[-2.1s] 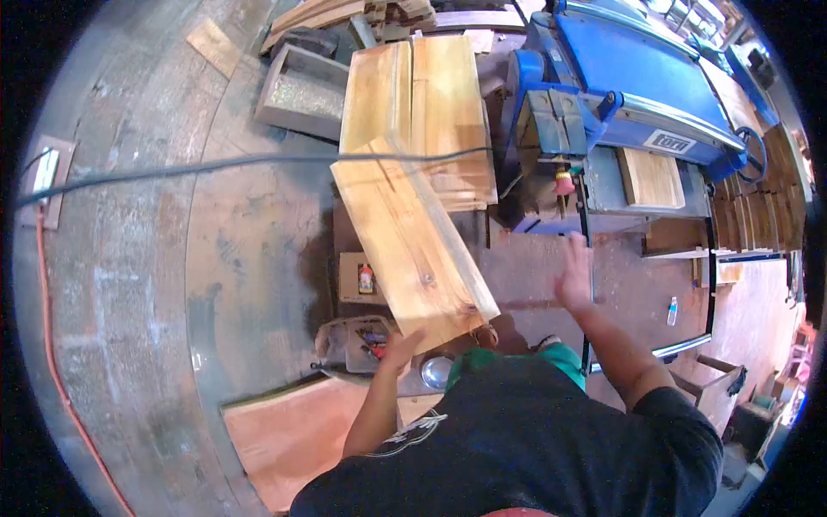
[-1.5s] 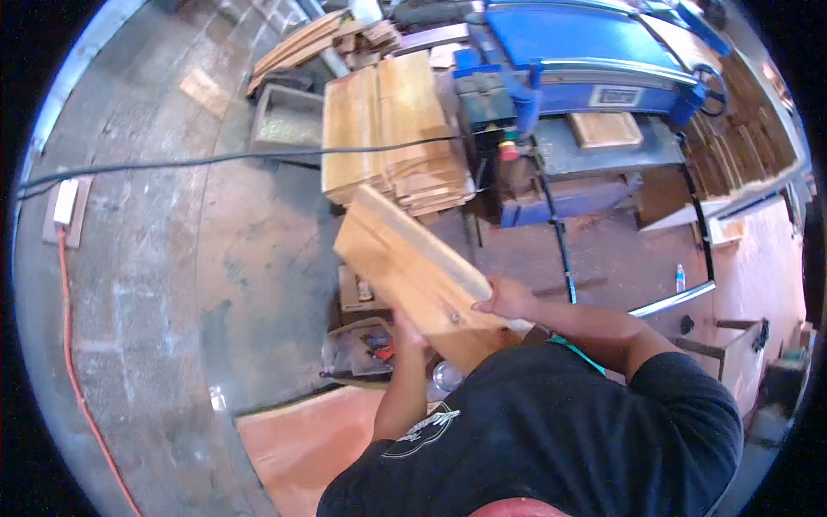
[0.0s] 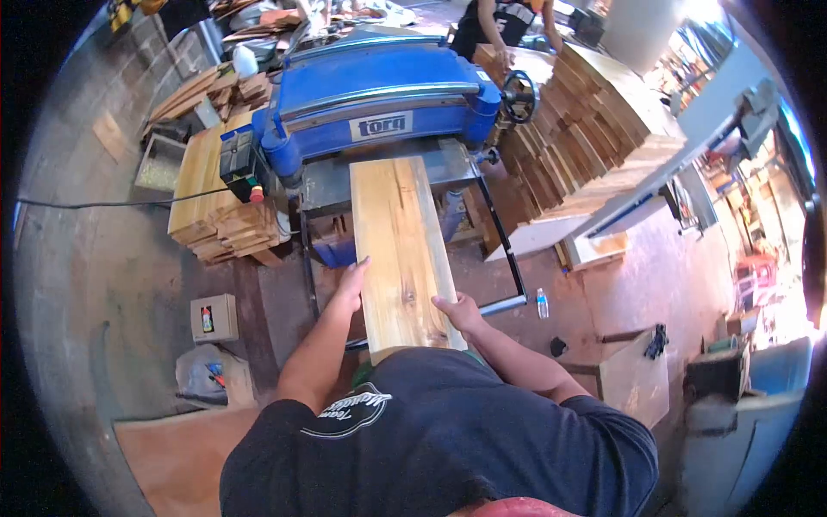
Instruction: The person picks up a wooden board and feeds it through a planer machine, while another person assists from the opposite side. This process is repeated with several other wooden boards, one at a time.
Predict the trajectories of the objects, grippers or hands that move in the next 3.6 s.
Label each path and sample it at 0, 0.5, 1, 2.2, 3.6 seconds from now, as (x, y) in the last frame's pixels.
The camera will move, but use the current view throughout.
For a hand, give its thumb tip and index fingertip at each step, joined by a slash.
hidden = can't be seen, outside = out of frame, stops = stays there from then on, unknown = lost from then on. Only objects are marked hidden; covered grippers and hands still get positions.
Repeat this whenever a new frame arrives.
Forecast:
pale wooden board with dark knots: (403, 256) (399, 208) (396, 199) (384, 181) (351, 157)
left hand: (372, 262)/(379, 264) (439, 295)/(413, 255) (430, 270)/(414, 222) (411, 236)/(401, 207) (200, 215)/(196, 211)
right hand: (435, 300)/(440, 300) (426, 240)/(429, 242) (420, 222)/(425, 225) (419, 282)/(415, 279) (299, 244)/(308, 241)

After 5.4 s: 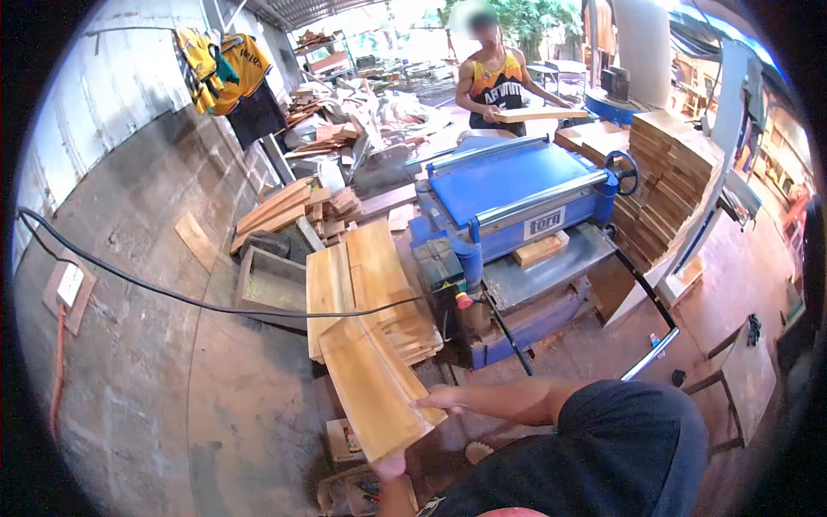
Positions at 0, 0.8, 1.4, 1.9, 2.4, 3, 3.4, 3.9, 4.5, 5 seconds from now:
golden wooden board with pale edge stripe: (375, 385) (496, 454) (603, 330) (606, 305) (588, 286) (581, 278) (577, 273) (568, 273) (548, 256) (548, 256)
left hand: (361, 442)/(377, 421) (472, 486)/(469, 475) (586, 369)/(574, 372) (602, 337)/(582, 330) (619, 326)/(604, 307) (603, 311)/(587, 292) (598, 301)/(587, 284) (591, 297)/(584, 284) (508, 453)/(501, 452) (378, 353)/(372, 338)
right hand: (409, 403)/(411, 405) (567, 443)/(545, 438) (649, 353)/(643, 359) (634, 321)/(630, 332) (611, 296)/(607, 307) (624, 327)/(615, 324) (668, 344)/(665, 342) (665, 345)/(662, 342) (592, 372)/(584, 359) (511, 349)/(518, 348)

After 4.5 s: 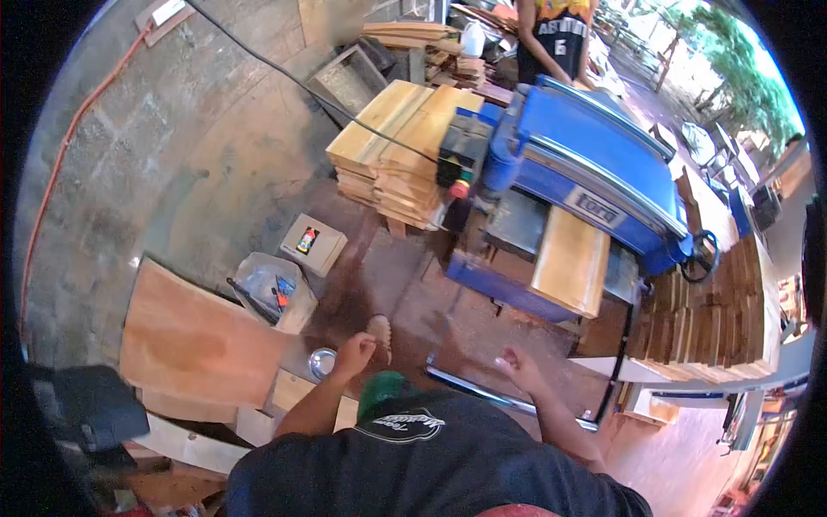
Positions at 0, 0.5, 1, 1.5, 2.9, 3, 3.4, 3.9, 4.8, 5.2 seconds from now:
wide wooden board with pale edges: (426, 132) (426, 132) (431, 124) (425, 129) (374, 220) (376, 227) (355, 239) (348, 364) (596, 334) (560, 324)
left hand: (373, 345)/(372, 339) (372, 181)/(378, 167) (389, 156)/(393, 141) (382, 164)/(386, 154) (335, 231)/(351, 247) (350, 213)/(367, 227) (309, 228)/(329, 229) (304, 331)/(339, 296) (557, 337)/(565, 341) (528, 348)/(521, 335)
right hand: (496, 363)/(507, 347) (465, 273)/(473, 278) (466, 270)/(472, 275) (466, 272)/(471, 277) (368, 262)/(385, 286) (368, 277)/(389, 297) (373, 309)/(402, 300) (460, 421)/(458, 382) (585, 408)/(586, 402) (562, 384)/(559, 385)

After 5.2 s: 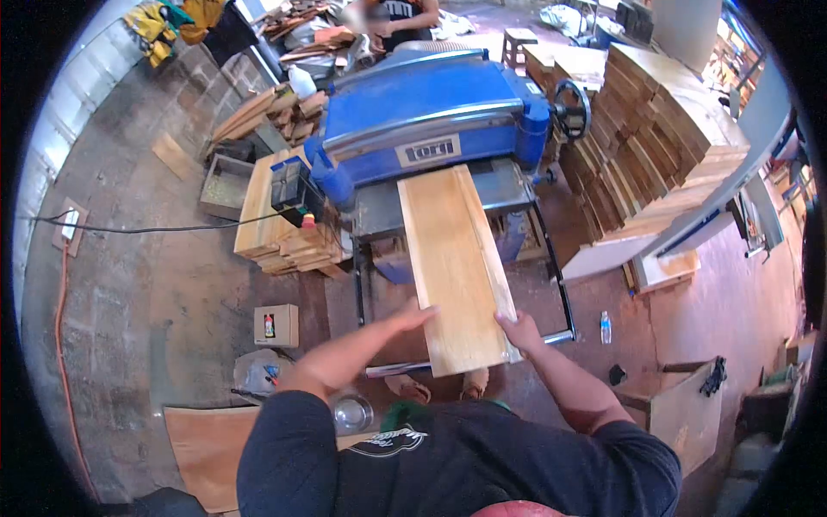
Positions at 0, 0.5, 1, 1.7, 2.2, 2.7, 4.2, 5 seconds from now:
wide wooden board with pale edges: (456, 268) (442, 241) (439, 232) (440, 221) (436, 214) (435, 188) stops
wooden board with grey streak: (256, 207) (256, 207) (256, 207) (256, 207) (256, 207) (256, 207) (258, 201) (256, 224)
left hand: (436, 306)/(431, 298) (468, 318)/(450, 286) (462, 300)/(449, 266) (452, 282)/(447, 246) (453, 300)/(455, 255) (400, 354)/(397, 334) (270, 244)/(261, 237) (260, 273)/(262, 279)
right hand: (497, 317)/(502, 318) (470, 268)/(476, 273) (470, 253)/(474, 258) (492, 347)/(506, 348) (495, 348)/(506, 348) (494, 343)/(505, 345) (357, 274)/(367, 275) (353, 275)/(362, 274)

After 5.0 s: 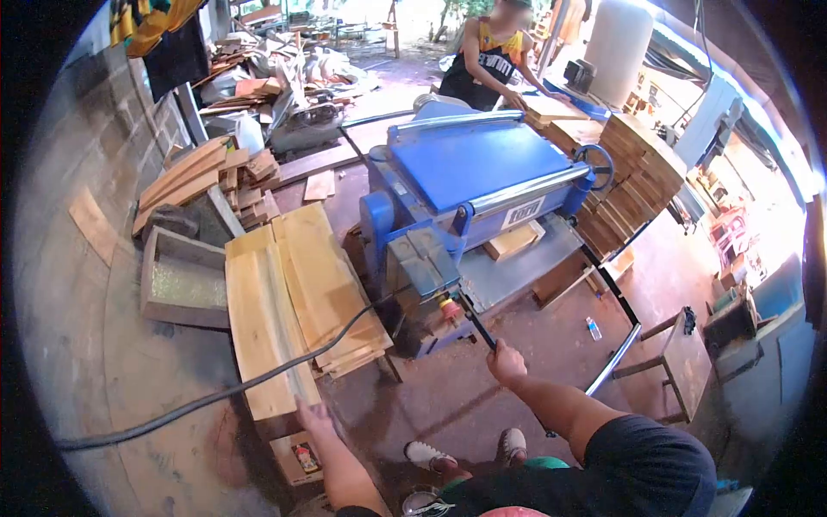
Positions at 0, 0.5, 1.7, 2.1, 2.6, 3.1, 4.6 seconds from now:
wooden board with grey streak: (269, 330) (287, 370) (384, 475) (529, 480) (559, 342) (551, 307) (524, 282)
left hand: (298, 399)/(296, 405) (338, 426)/(336, 420) (354, 510)/(360, 489) outside/(503, 504) (555, 348)/(544, 347) (592, 359)/(581, 344) (566, 312)/(563, 300)
right hand: (493, 353)/(498, 350) (430, 400)/(431, 372) (489, 475)/(471, 455) (590, 431)/(567, 423) (619, 364)/(609, 364) (588, 325)/(580, 333) (619, 341)/(621, 340)

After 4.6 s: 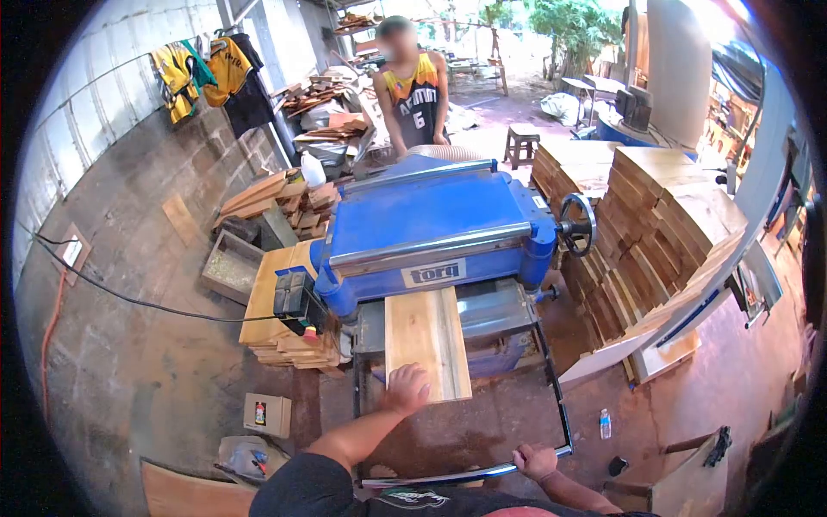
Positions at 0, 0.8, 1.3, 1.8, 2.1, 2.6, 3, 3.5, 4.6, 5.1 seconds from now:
wooden board with grey streak: (426, 344) (425, 332) (430, 314) (430, 314) (430, 314) (430, 314) (430, 314) (430, 314) hidden hidden
tan wooden board: (283, 308) (283, 308) (283, 308) (283, 308) (283, 308) (283, 308) (282, 282) (292, 290) (292, 286) (277, 303)
left hand: (427, 387)/(425, 373) (423, 375)/(417, 371) (383, 478)/(383, 470) (320, 458)/(321, 455) (294, 406)/(296, 404) (287, 334)/(277, 327) (290, 334)/(277, 327) (303, 338)/(295, 336) (328, 323)/(337, 326) (297, 357)/(303, 359)
right hand: (514, 455)/(522, 456) (517, 456)/(524, 457) (515, 451)/(522, 449) (378, 412)/(386, 399) (352, 383)/(362, 382) stops

